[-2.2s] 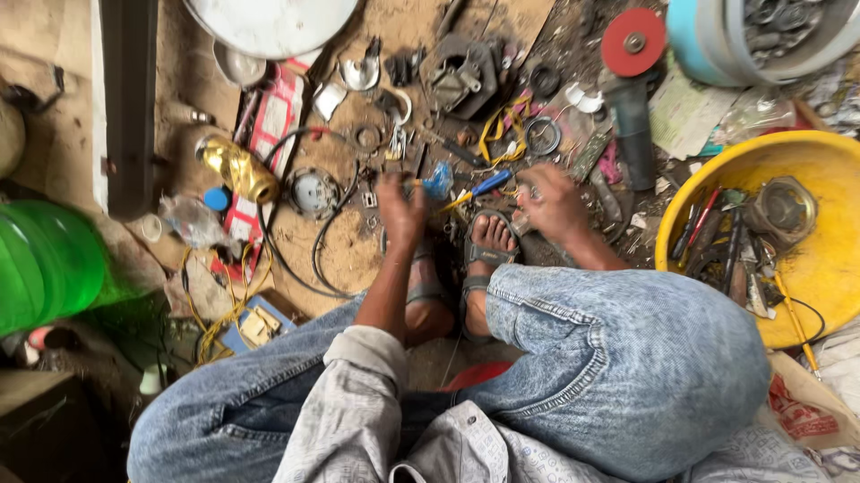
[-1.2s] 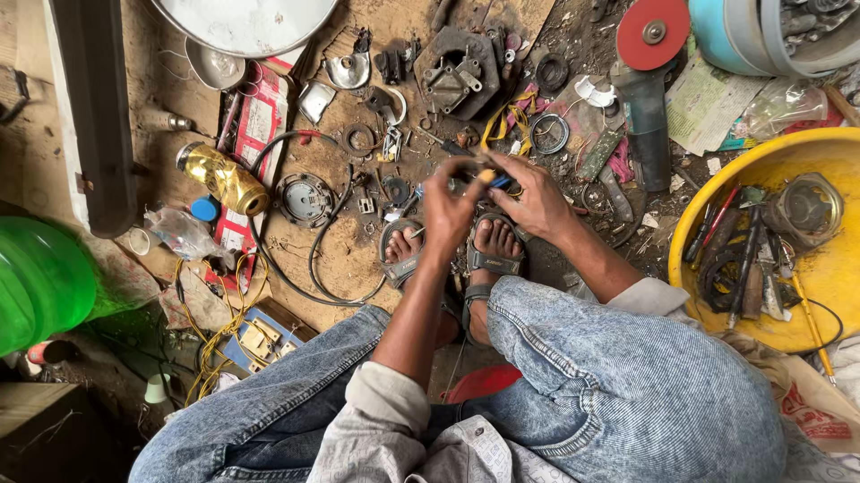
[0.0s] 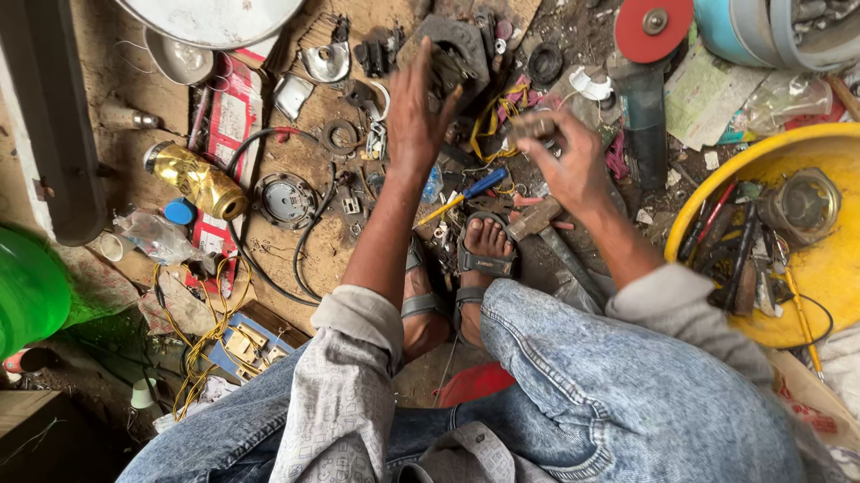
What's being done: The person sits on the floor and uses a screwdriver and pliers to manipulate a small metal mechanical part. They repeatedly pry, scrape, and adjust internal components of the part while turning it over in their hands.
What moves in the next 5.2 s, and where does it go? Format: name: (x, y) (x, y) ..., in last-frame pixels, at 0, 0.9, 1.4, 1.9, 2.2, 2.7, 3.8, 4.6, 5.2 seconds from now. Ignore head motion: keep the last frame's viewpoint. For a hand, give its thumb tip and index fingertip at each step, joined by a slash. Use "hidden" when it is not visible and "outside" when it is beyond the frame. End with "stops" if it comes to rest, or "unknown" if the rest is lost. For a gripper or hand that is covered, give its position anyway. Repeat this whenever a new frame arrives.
square grey metal mechanical part: (445, 74) (453, 57) (456, 54) (458, 60) (465, 63) (464, 66) (466, 63) (463, 66) (441, 58)
hammer with rusty head: (535, 219) (535, 219) (535, 219) (535, 219) (535, 219) (550, 202) (543, 99) (565, 145) (554, 197)
short dark steel chisel: (531, 129) (485, 63) (483, 62) (485, 64) (495, 70) (495, 71) (497, 68) (475, 41) (398, 147)
left hand: (458, 98)/(425, 42) (474, 89)/(461, 21) (475, 76)/(471, 28) (479, 75)/(476, 44) (482, 74)/(485, 45) (480, 75)/(485, 46) (480, 82)/(482, 60) (469, 53)/(470, 25) (392, 134)/(382, 131)
right hand: (522, 143)/(525, 124) (476, 70)/(480, 47) (469, 70)/(480, 45) (468, 74)/(477, 42) (546, 161)/(564, 136) (549, 233)/(561, 216) (536, 147)/(539, 155) (560, 183)/(567, 183) (556, 223)/(575, 207)

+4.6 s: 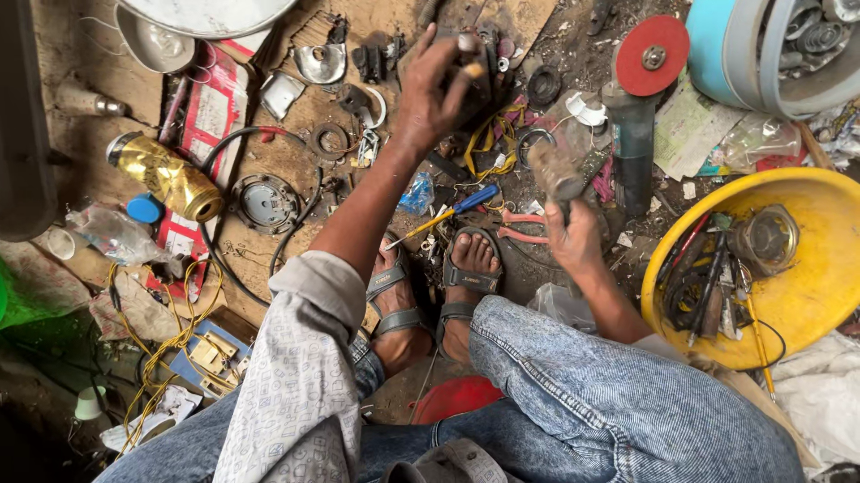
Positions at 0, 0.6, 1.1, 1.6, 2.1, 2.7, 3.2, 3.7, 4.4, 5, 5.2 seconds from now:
yellow screwdriver with blue handle: (450, 212) (450, 212) (440, 222) (586, 242) outside outside outside outside outside outside outside
square grey metal mechanical part: (465, 83) (445, 74) (445, 74) (386, 149) (352, 397) outside outside (368, 402) (363, 378) (362, 372) (361, 362)
hammer with rusty head: (558, 170) (542, 219) (550, 229) stops
short dark steel chisel: (470, 56) (384, 154) hidden hidden hidden (386, 149) stops
left hand: (468, 69)/(472, 42) (380, 142)/(370, 138) (459, 136)/(404, 63) (328, 127)/(386, 104) (248, 382)/(360, 294) outside/(339, 381) outside/(369, 400) (316, 374)/(388, 331) (310, 350)/(377, 312) (308, 348)/(370, 309) (311, 336)/(374, 304)
right hand: (548, 206)/(552, 205) (538, 242)/(557, 228) (458, 220)/(447, 207) (574, 241)/(575, 211) (593, 427)/(568, 369) (555, 456)/(524, 406) (565, 436)/(535, 397) (555, 396)/(533, 362) (543, 374)/(528, 342) (539, 365)/(529, 326) (535, 367)/(531, 326)

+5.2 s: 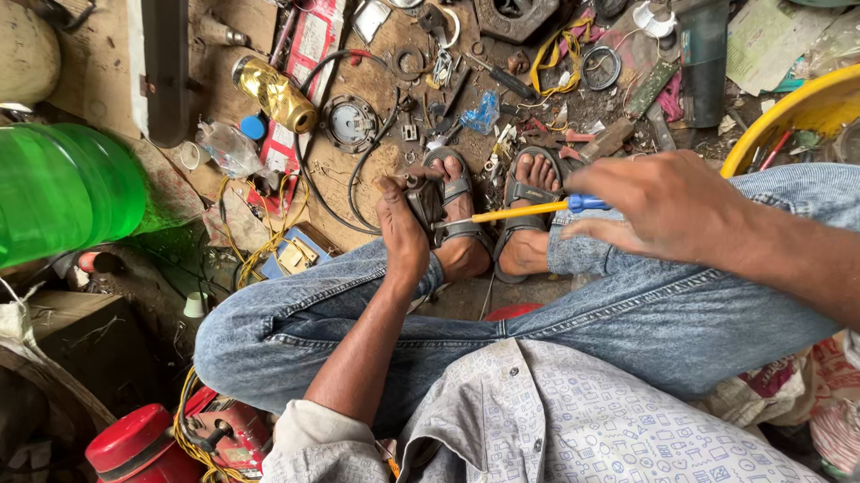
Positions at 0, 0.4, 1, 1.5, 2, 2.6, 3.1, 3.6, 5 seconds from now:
left hand: (386, 178)/(437, 179) (388, 176)/(438, 178) (388, 179)/(436, 175) (383, 176)/(439, 172) (367, 181)/(432, 172) (379, 187)/(434, 173) stops

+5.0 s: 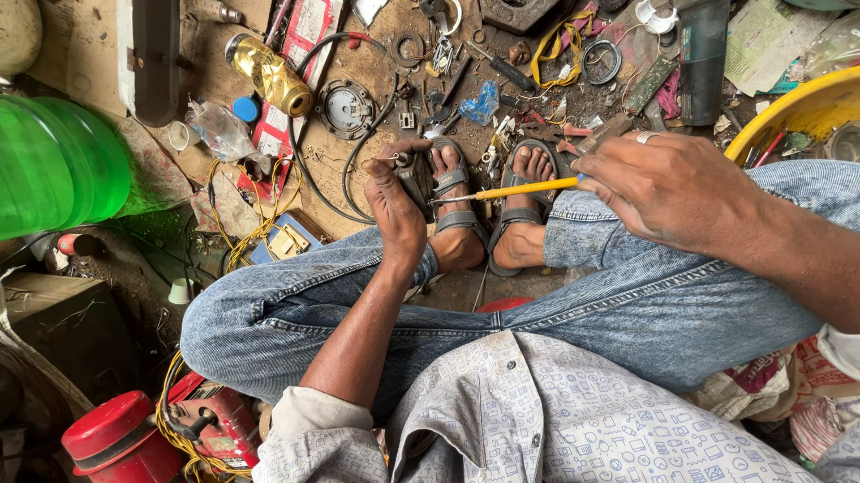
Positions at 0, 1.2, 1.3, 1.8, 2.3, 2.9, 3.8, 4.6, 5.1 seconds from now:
yellow screwdriver with blue handle: (540, 186) (541, 187) (543, 187) (541, 185) (542, 185) (543, 174) (472, 196) (484, 177) (486, 173)
square grey metal mechanical part: (415, 181) (415, 178) (417, 180) (414, 178) (418, 179) (428, 182) (473, 201) stops
left hand: (374, 165)/(426, 151) (379, 162)/(424, 152) (378, 162)/(424, 152) (376, 157)/(423, 150) (380, 157)/(425, 151) (389, 154)/(436, 155) (436, 162)/(483, 167) (428, 166)/(476, 162) (423, 160)/(488, 145)
right hand: (587, 201)/(585, 164) (591, 199)/(590, 168) (589, 208)/(585, 160) (581, 198)/(582, 162) (586, 200)/(584, 154) (588, 182)/(577, 153) (486, 224)/(497, 205) (497, 216)/(502, 198) (503, 212)/(507, 192)

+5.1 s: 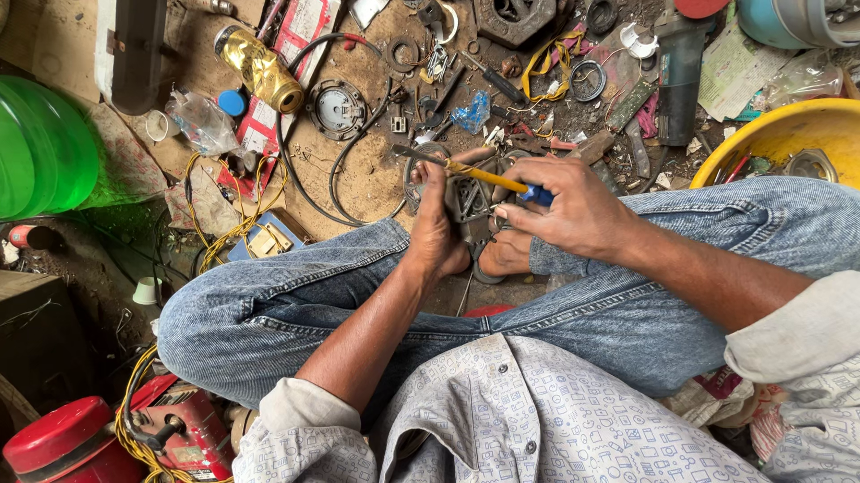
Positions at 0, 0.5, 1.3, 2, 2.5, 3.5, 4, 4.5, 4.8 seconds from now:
yellow screwdriver with blue handle: (486, 177) (509, 155) (493, 187) (521, 132) (525, 112) (538, 175) (544, 184) (556, 191) (558, 175)
square grey metal mechanical part: (468, 200) (471, 199) (479, 222) (446, 196) (434, 177) (414, 177) (428, 182) (432, 197) (423, 194)
small black component: hidden hidden hidden (424, 173) (333, 46) stops
left hand: (425, 161)/(487, 152) (413, 156)/(491, 155) (481, 186)/(495, 170) (443, 157)/(444, 153) (365, 151)/(436, 122) (350, 151)/(434, 136) (399, 142)/(454, 154) (388, 136)/(452, 156) (376, 133)/(456, 157)
right hand: (501, 216)/(505, 196) (515, 205)/(516, 189) (508, 222)/(503, 193) (539, 174)/(550, 154) (536, 164)/(535, 130) (603, 208)/(577, 175) (606, 208)/(557, 178) (604, 209)/(577, 182) (612, 191)/(588, 162)

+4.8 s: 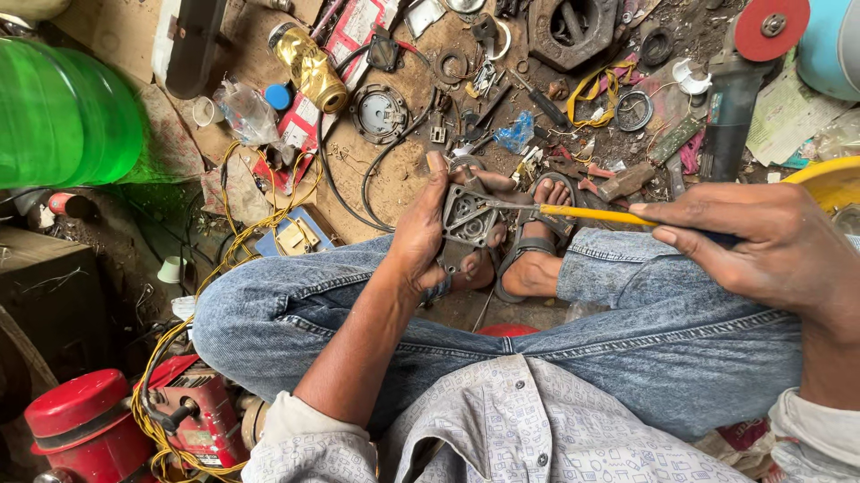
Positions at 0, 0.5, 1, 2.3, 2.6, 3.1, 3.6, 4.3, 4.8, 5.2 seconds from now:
yellow screwdriver with blue handle: (611, 216) (611, 217) (597, 210) (610, 220) (610, 226) (611, 261) (619, 220) (624, 229) (646, 188) (586, 217)
square grey metal mechanical part: (469, 217) (472, 213) (469, 204) (493, 214) (494, 223) (454, 214) (460, 224) (470, 243) (518, 266) (557, 300)
left hand: (431, 152)/(506, 184) (430, 153)/(501, 178) (426, 159)/(493, 172) (490, 182)/(501, 194) (500, 193)/(502, 196) (446, 163)/(481, 200) (426, 158)/(492, 198) (439, 167)/(528, 195) (478, 181)/(570, 198) (519, 207)/(606, 236)
right hand: (666, 240)/(645, 209) (652, 243)/(636, 212) (636, 238)/(622, 210) (644, 236)/(624, 213) (642, 246)/(622, 223) (658, 273)/(631, 247) (663, 245)/(645, 218) (675, 252)/(654, 227) (648, 249)/(648, 211) (592, 271)/(573, 239)

